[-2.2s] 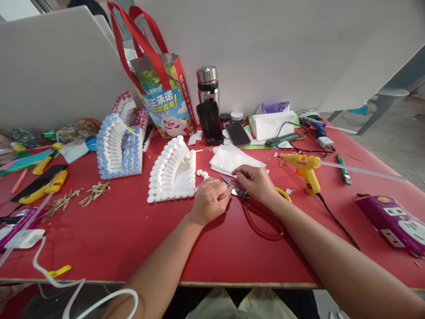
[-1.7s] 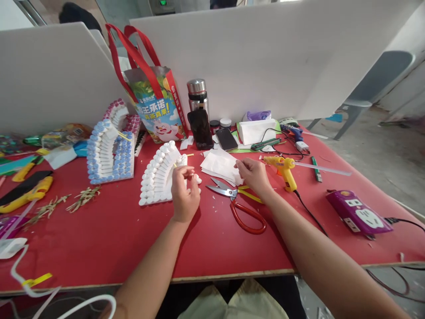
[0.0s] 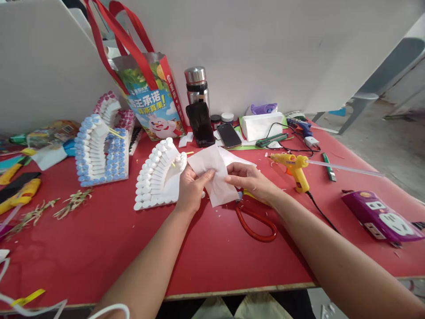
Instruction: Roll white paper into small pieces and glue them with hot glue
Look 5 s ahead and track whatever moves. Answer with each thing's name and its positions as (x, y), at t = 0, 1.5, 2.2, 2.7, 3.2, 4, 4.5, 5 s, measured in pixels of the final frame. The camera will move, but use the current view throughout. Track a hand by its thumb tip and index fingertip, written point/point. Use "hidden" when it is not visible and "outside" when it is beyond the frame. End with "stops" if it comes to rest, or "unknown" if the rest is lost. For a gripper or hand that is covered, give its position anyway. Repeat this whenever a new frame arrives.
white paper sheet: (214, 174) (231, 184) (233, 184) (233, 182) (228, 177) (248, 200) (255, 198) (257, 199)
left hand: (215, 169)/(210, 162) (215, 171)/(216, 169) (217, 174)/(217, 166) (217, 172)/(218, 170) (207, 172)/(211, 166) (225, 181)/(228, 178) (228, 181)/(226, 179) (226, 181)/(227, 184)
right hand: (225, 180)/(226, 178) (233, 171)/(227, 165) (232, 172)/(231, 175) (229, 177)/(229, 174) (235, 172)/(236, 169) (227, 178)/(217, 178) (226, 179)/(229, 183) (230, 182)/(234, 184)

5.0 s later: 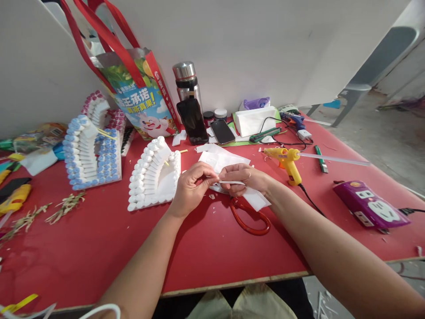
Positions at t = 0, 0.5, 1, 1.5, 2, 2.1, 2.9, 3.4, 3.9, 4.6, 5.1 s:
white paper sheet: (249, 194) (244, 196) (216, 177) (246, 198) (216, 179) (215, 179) (229, 190) (240, 200) (238, 200) stops
left hand: (218, 178)/(218, 181) (217, 173)/(214, 174) (213, 173)/(211, 175) (216, 176)/(215, 179) (215, 171)/(212, 175) (214, 171)/(213, 177) (214, 172)/(213, 184) (214, 176)/(213, 185) (215, 174)/(215, 179) (216, 178)/(221, 176) (216, 178)/(220, 177)

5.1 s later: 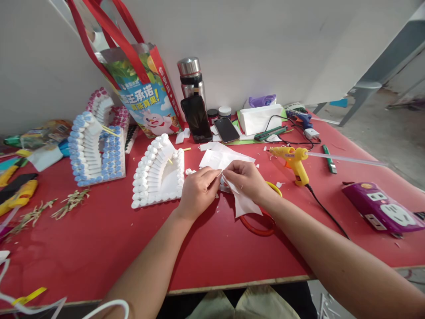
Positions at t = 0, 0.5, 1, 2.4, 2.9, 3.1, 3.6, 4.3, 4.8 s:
right hand: (225, 175)/(228, 178) (225, 175)/(229, 178) (224, 171)/(230, 178) (221, 170)/(223, 177) (221, 172)/(224, 178) (220, 172)/(224, 179) (222, 169)/(225, 176) (224, 173)/(219, 173) (222, 171)/(225, 172)

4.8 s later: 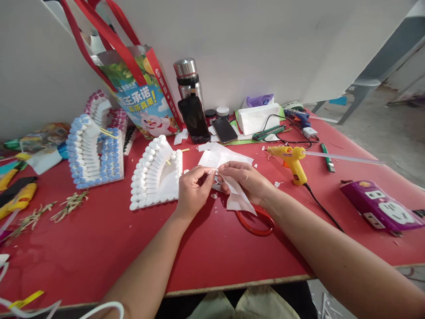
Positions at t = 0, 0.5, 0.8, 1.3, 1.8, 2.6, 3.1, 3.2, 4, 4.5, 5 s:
left hand: (216, 174)/(219, 178) (214, 172)/(215, 178) (216, 172)/(219, 174) (218, 177)/(223, 176) (217, 179)/(224, 174) (222, 175)/(228, 170) (221, 175)/(226, 169) (220, 175)/(226, 171) (219, 174)/(222, 175) (218, 173)/(221, 175) (220, 178)/(224, 179)
right hand: (219, 171)/(222, 173) (216, 173)/(220, 178) (219, 173)/(223, 178) (221, 175)/(227, 180) (218, 172)/(226, 181) (218, 171)/(224, 179) (216, 170)/(223, 178) (216, 171)/(223, 178) (219, 171)/(229, 176) (219, 168)/(224, 176) (224, 177)/(227, 180)

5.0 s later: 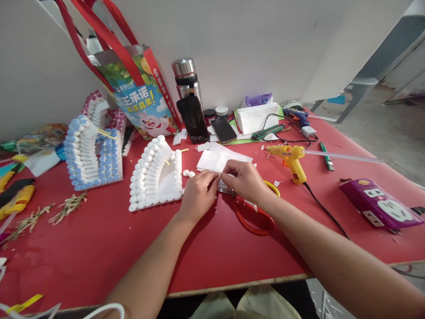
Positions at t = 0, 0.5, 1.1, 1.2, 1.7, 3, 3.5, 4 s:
white paper sheet: (238, 197) (243, 192) (238, 197) (238, 196) (220, 175) (237, 196) (224, 182) (222, 181)
left hand: (220, 177)/(224, 179) (219, 172)/(220, 177) (216, 175)/(219, 181) (218, 175)/(218, 181) (220, 173)/(216, 178) (218, 172)/(217, 167) (217, 172)/(222, 170) (217, 173)/(221, 170)

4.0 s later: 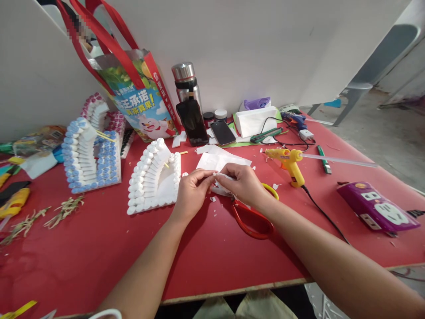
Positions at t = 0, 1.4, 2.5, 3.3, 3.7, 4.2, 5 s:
white paper sheet: (221, 184) (234, 191) (221, 181) (237, 203) (238, 203) (236, 203) (218, 181)
right hand: (219, 178)/(225, 184) (218, 169)/(220, 179) (222, 181)/(226, 186) (218, 179)/(222, 187) (220, 180)/(222, 187) (221, 180)/(224, 187) (218, 177)/(222, 182)

